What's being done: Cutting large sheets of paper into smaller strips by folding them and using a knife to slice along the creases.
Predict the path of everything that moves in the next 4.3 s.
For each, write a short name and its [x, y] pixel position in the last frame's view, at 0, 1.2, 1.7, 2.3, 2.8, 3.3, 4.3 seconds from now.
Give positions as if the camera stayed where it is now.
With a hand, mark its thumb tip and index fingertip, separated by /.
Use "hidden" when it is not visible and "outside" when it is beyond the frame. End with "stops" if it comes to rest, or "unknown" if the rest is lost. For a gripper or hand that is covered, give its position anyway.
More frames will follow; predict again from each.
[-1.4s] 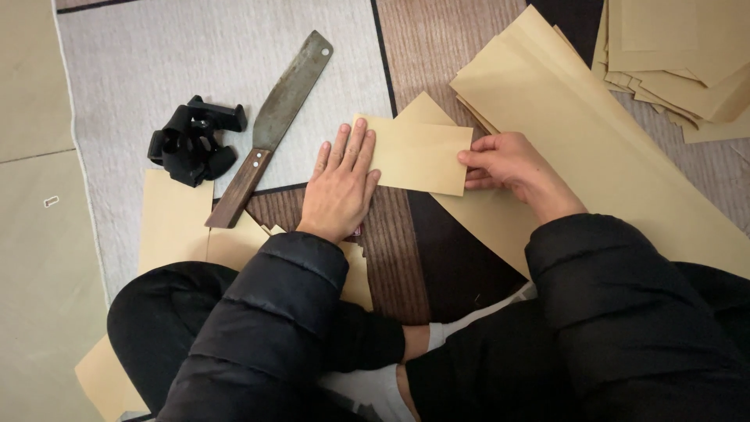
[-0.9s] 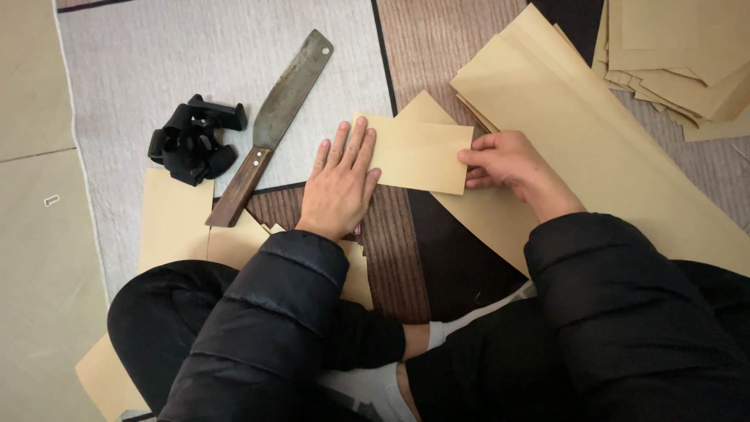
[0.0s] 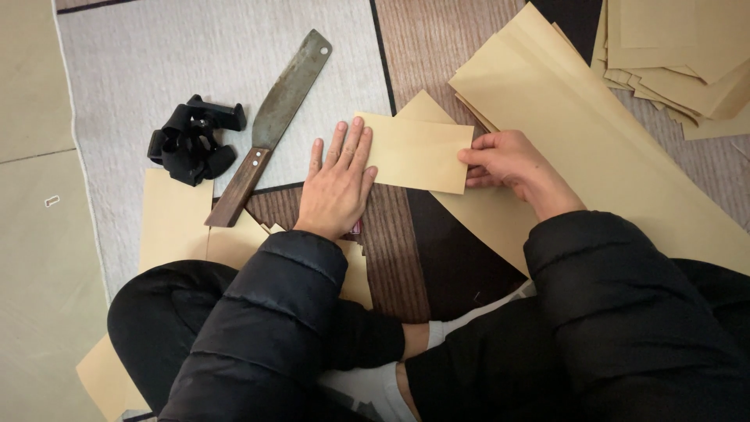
folded tan paper piece: [412, 154] [412, 153] [413, 149] [415, 145] [413, 146] [417, 149] [393, 186]
red lighter: [357, 227] [357, 227] [346, 199] [359, 114] [359, 88] [350, 170] hidden
left hand: [373, 169]/[368, 129] [355, 146]/[351, 120] [349, 209]/[341, 190] [356, 128]/[359, 113] [356, 105]/[358, 90] [350, 177]/[352, 162] [354, 183]/[320, 145]
right hand: [461, 154]/[471, 157] [386, 180]/[382, 147] [377, 188]/[377, 154] [372, 190]/[372, 156] [372, 188]/[371, 156] [381, 191]/[376, 158] [421, 195]/[436, 193]

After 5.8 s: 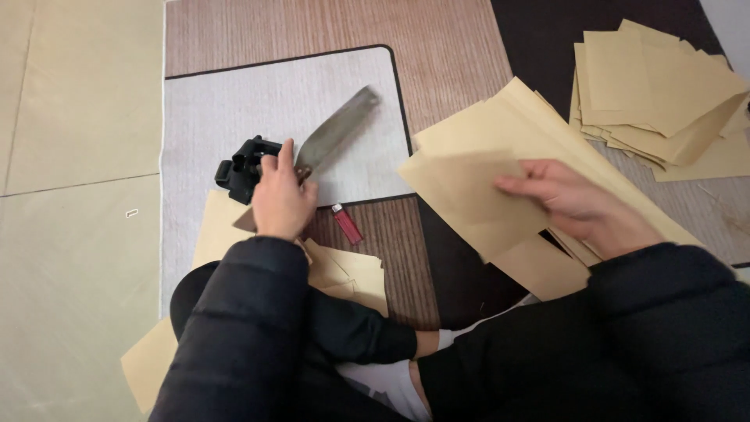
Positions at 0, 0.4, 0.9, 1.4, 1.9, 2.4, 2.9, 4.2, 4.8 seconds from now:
folded tan paper piece: [475, 202] [510, 159] [510, 158] [508, 158] [506, 156] [509, 157] [509, 157] [441, 199] [447, 198]
large knife with wooden handle: [314, 156] [339, 172] [342, 177] [340, 175] [339, 173] [339, 171] [340, 172] [376, 186] [378, 187]
left hand: [308, 189]/[288, 143] [332, 198]/[309, 184] [336, 202]/[318, 187] [335, 200]/[316, 187] [333, 200]/[314, 185] [334, 198]/[314, 183] [334, 200]/[314, 184] [372, 213]/[354, 191] [370, 213]/[353, 189]
right hand: [504, 180]/[498, 183] [532, 163]/[524, 165] [531, 162]/[520, 163] [531, 162]/[520, 163] [527, 161]/[522, 164] [530, 161]/[525, 164] [531, 160]/[523, 162] [450, 202]/[453, 204] [460, 202]/[460, 203]

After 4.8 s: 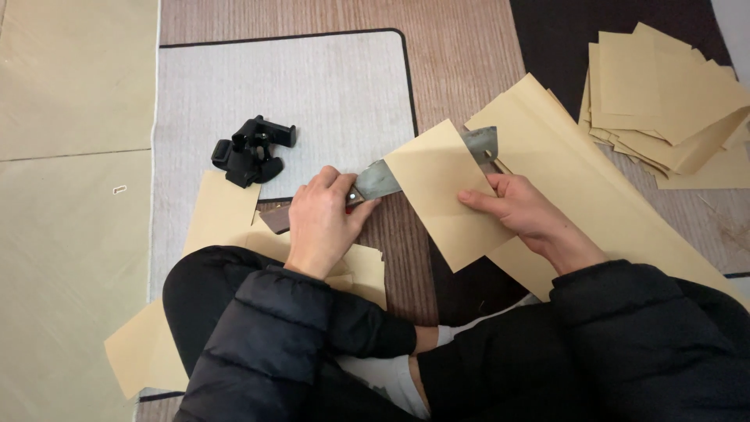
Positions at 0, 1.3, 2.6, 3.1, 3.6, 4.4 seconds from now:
folded tan paper piece: [451, 195] [436, 198] [444, 200] [467, 189] [450, 206] [448, 215]
right hand: [465, 199]/[464, 200] [450, 202]/[450, 202] [458, 200]/[457, 201] [483, 188]/[485, 190] [467, 204]/[466, 203] [458, 214]/[456, 212]

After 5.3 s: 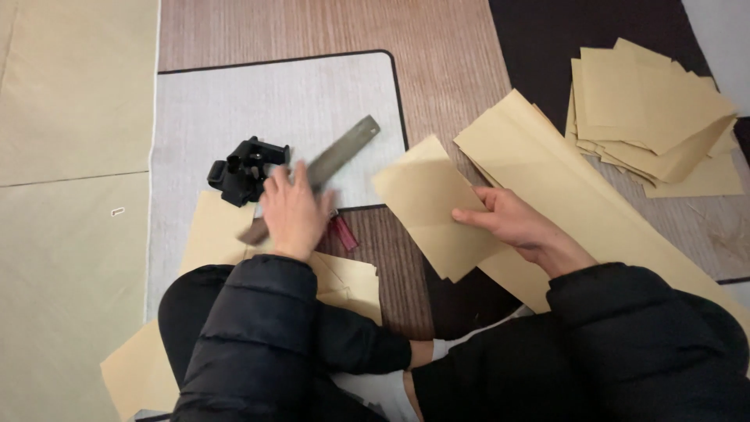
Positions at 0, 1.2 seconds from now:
folded tan paper piece: [443, 207] [677, 84]
left hand: [332, 196]/[302, 166] [389, 211]/[390, 205]
right hand: [454, 217]/[453, 210] [683, 124]/[677, 124]

